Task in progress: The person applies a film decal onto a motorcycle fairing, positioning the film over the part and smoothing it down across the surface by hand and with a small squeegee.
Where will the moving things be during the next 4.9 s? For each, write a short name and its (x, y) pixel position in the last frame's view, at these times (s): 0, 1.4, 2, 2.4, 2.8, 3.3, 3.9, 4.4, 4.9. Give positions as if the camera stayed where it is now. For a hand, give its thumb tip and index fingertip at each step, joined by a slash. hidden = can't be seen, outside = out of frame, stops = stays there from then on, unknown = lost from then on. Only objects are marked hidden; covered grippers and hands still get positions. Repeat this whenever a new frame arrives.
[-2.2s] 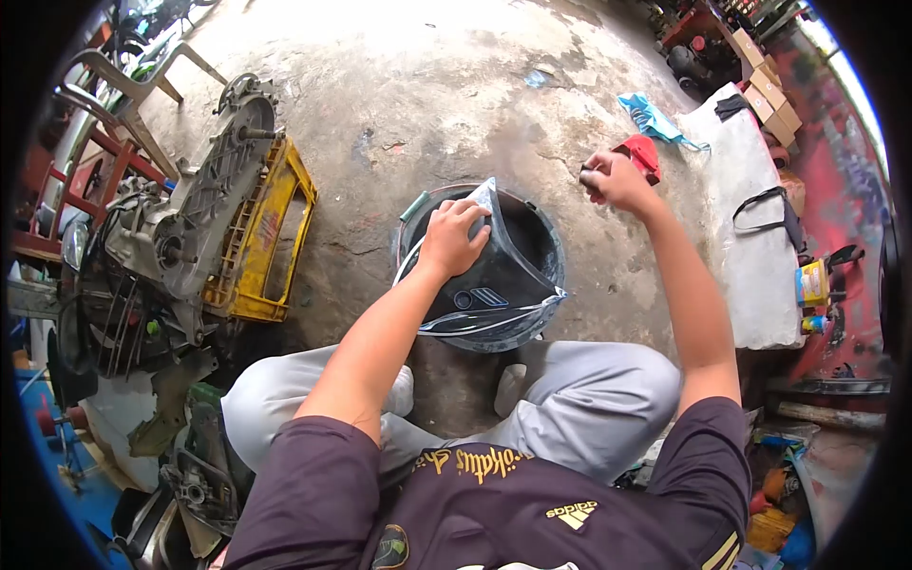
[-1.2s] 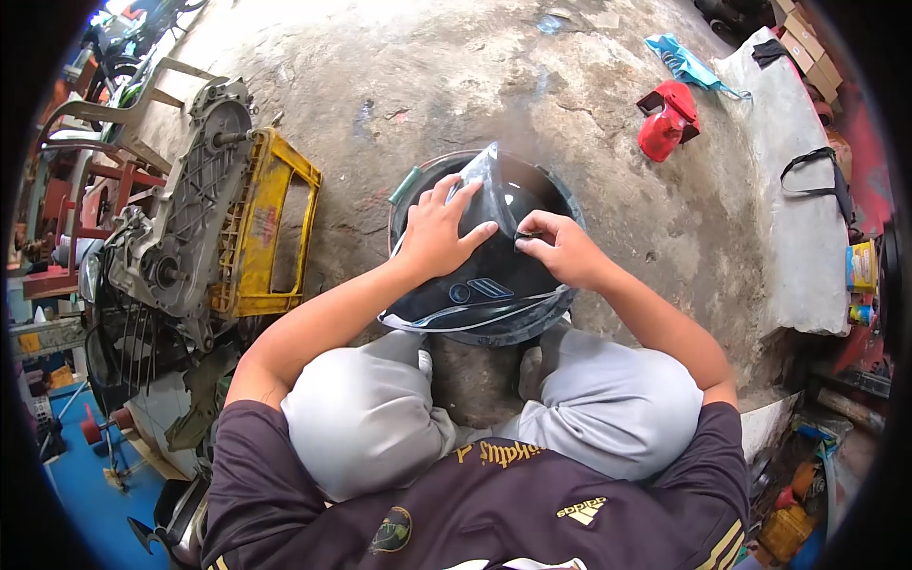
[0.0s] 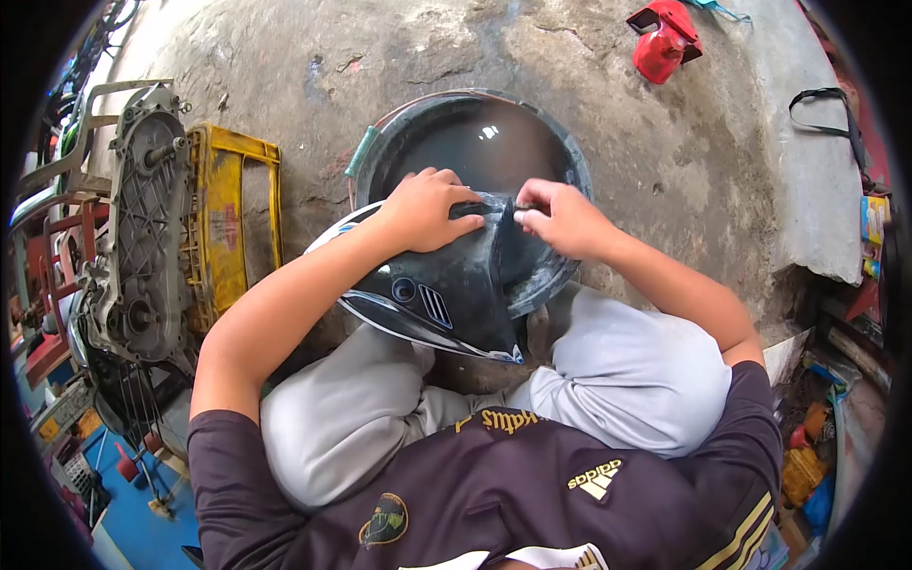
black motorcycle fairing with blue and white stripes: (435, 271) (447, 282) (425, 261) (430, 233) (443, 200) (462, 205) stops
small dark squeegee pad: (522, 214) (582, 175) (555, 178) (579, 205) (589, 156) (589, 137) (593, 130) (593, 135) (589, 139)
left hand: (474, 225)/(474, 202) (439, 248)/(473, 248) (472, 208)/(488, 208) (476, 163)/(488, 165) (492, 119)/(503, 116) (541, 176)/(548, 131) (540, 171)/(547, 139) stops
right hand: (519, 218)/(522, 211) (583, 166)/(577, 170) (546, 183)/(546, 180) (561, 172)/(556, 173) (585, 154)/(583, 155) (592, 139)/(588, 137) (586, 131)/(587, 127) (581, 137)/(583, 133) (579, 136)/(581, 133)

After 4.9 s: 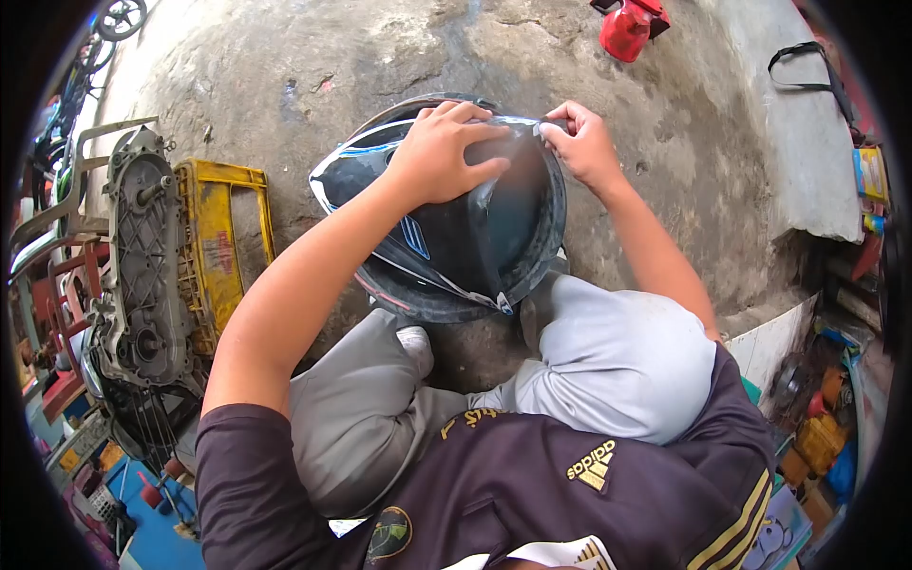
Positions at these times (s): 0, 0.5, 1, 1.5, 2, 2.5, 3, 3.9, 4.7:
black motorcycle fairing with blue and white stripes: (430, 209) (428, 210) (429, 209) (430, 204) (428, 212) (432, 210) (429, 202) (423, 210) (484, 212)
small dark squeegee pad: (551, 125) (554, 123) (554, 122) (557, 119) (556, 129) (461, 209) (471, 178) (484, 201) (527, 178)
left hand: (499, 163)/(504, 133) (500, 166)/(506, 132) (501, 165)/(507, 132) (499, 158)/(498, 134) (451, 167)/(450, 125) (419, 254)/(431, 170) (434, 235)/(428, 163) (427, 249)/(406, 179) (432, 251)/(414, 190)
right hand: (540, 125)/(543, 121) (542, 125)/(546, 120) (542, 125)/(545, 123) (546, 123)/(549, 119) (552, 134)/(557, 128) (458, 213)/(461, 194) (466, 187)/(471, 177) (478, 184)/(474, 182) (514, 176)/(518, 180)

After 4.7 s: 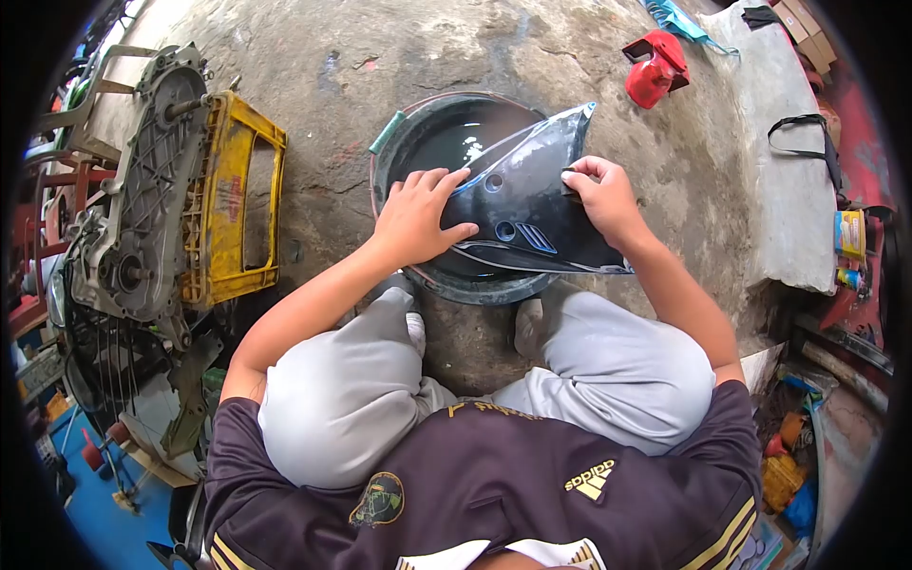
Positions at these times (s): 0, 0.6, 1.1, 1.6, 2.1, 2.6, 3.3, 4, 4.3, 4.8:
black motorcycle fairing with blue and white stripes: (527, 202) (511, 192) (496, 193) (507, 194) (507, 194) (507, 187) (498, 188) (482, 183) (482, 177) (492, 174)
small dark squeegee pad: (570, 181) (549, 143) (528, 193) (528, 206) (539, 173) (549, 151) (539, 140) (557, 150) (573, 150) (587, 152)
left hand: (471, 231)/(466, 170) (460, 245)/(443, 168) (475, 238)/(466, 161) (483, 244)/(492, 174) (454, 257)/(482, 174) (471, 258)/(483, 176) (469, 185)/(469, 115) (441, 192)/(435, 157) (435, 171)/(426, 140) (426, 176)/(413, 150)
right hand: (560, 177)/(561, 182) (548, 150)/(557, 143) (532, 196)/(530, 187) (531, 204)/(530, 197) (539, 182)/(545, 174) (550, 155)/(558, 150) (536, 148)/(545, 147) (553, 159)/(559, 160) (568, 158)/(570, 159) (584, 158)/(587, 159)

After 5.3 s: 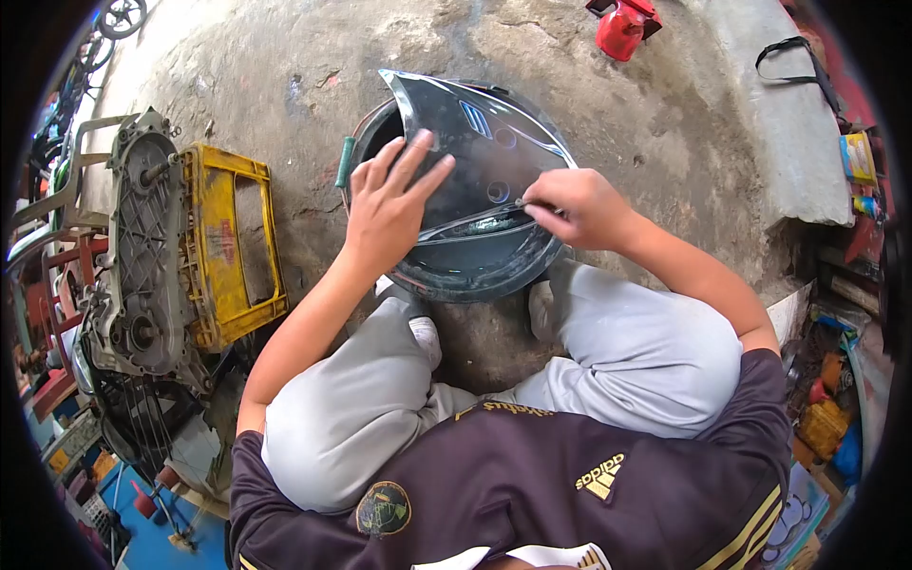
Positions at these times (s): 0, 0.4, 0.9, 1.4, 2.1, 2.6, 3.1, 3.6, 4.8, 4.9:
left hand: (418, 192)/(439, 157) (445, 218)/(451, 167) (449, 217)/(452, 168) (441, 211)/(451, 167) stops
right hand: (537, 206)/(535, 197) (537, 223)/(544, 221) (543, 218)/(547, 215) (552, 214)/(549, 211) (537, 204)/(540, 199) (523, 203)/(524, 195) (503, 215)/(494, 207) (508, 212)/(496, 203) (550, 195)/(547, 187) (557, 193)/(553, 185)

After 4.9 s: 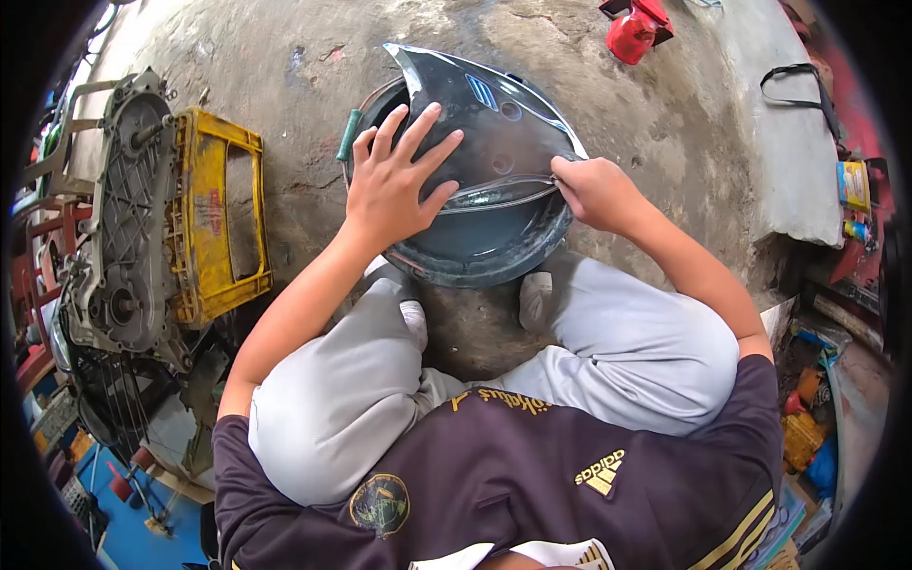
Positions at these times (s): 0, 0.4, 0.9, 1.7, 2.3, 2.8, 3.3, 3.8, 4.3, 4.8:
black motorcycle fairing with blue and white stripes: (478, 132) (477, 131) (478, 137) (480, 147) (472, 151) stops
small dark squeegee pad: hidden hidden hidden (710, 247) (596, 172) (577, 175) (579, 173) (630, 168) (526, 174) (577, 179)
right hand: (564, 184)/(561, 176) (557, 186)/(555, 175) (546, 180)/(544, 170) (720, 261)/(719, 241) (584, 169)/(590, 167) (564, 173)/(575, 173) (573, 173)/(579, 173) (628, 168)/(632, 170) (528, 180)/(534, 178) (563, 174)/(570, 175)

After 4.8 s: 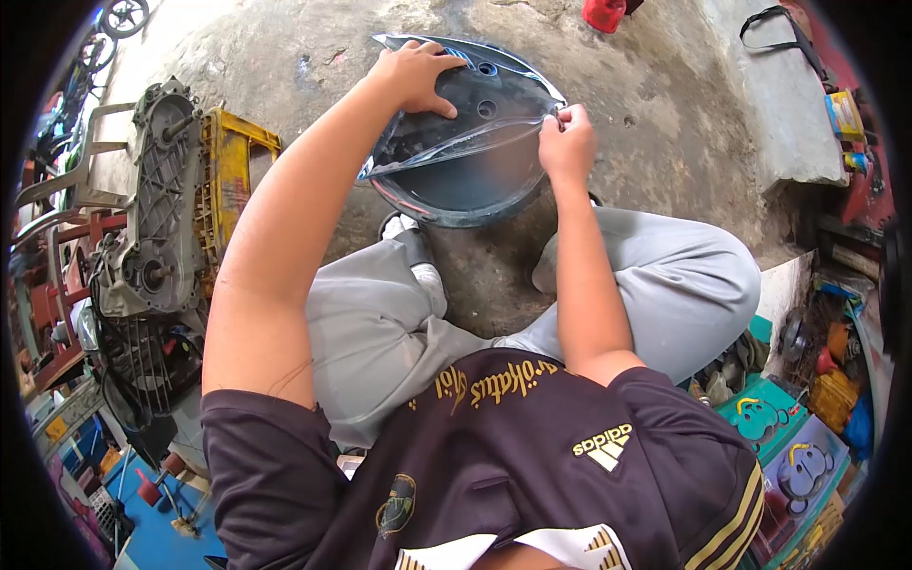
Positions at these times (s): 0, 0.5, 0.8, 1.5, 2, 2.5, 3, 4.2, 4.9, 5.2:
small dark squeegee pad: (557, 120) (535, 118) (538, 119) (554, 115) (523, 125) (547, 118) (520, 125) (543, 117) (534, 123) (554, 118)
left hand: (446, 113)/(462, 61) (447, 114)/(463, 60) (454, 121)/(460, 64) (459, 127)/(462, 63) (462, 127)/(463, 63) (460, 127)/(458, 61) (462, 127)/(461, 61) (462, 127)/(460, 62) (458, 138)/(461, 70) (456, 140)/(463, 71)
right hand: (543, 116)/(550, 117) (530, 116)/(538, 116) (532, 119)/(539, 119) (538, 116)/(546, 119) (524, 122)/(530, 122) (533, 118)/(542, 122) (519, 122)/(529, 132) (525, 119)/(535, 132) (520, 126)/(531, 136) (541, 119)/(550, 131)

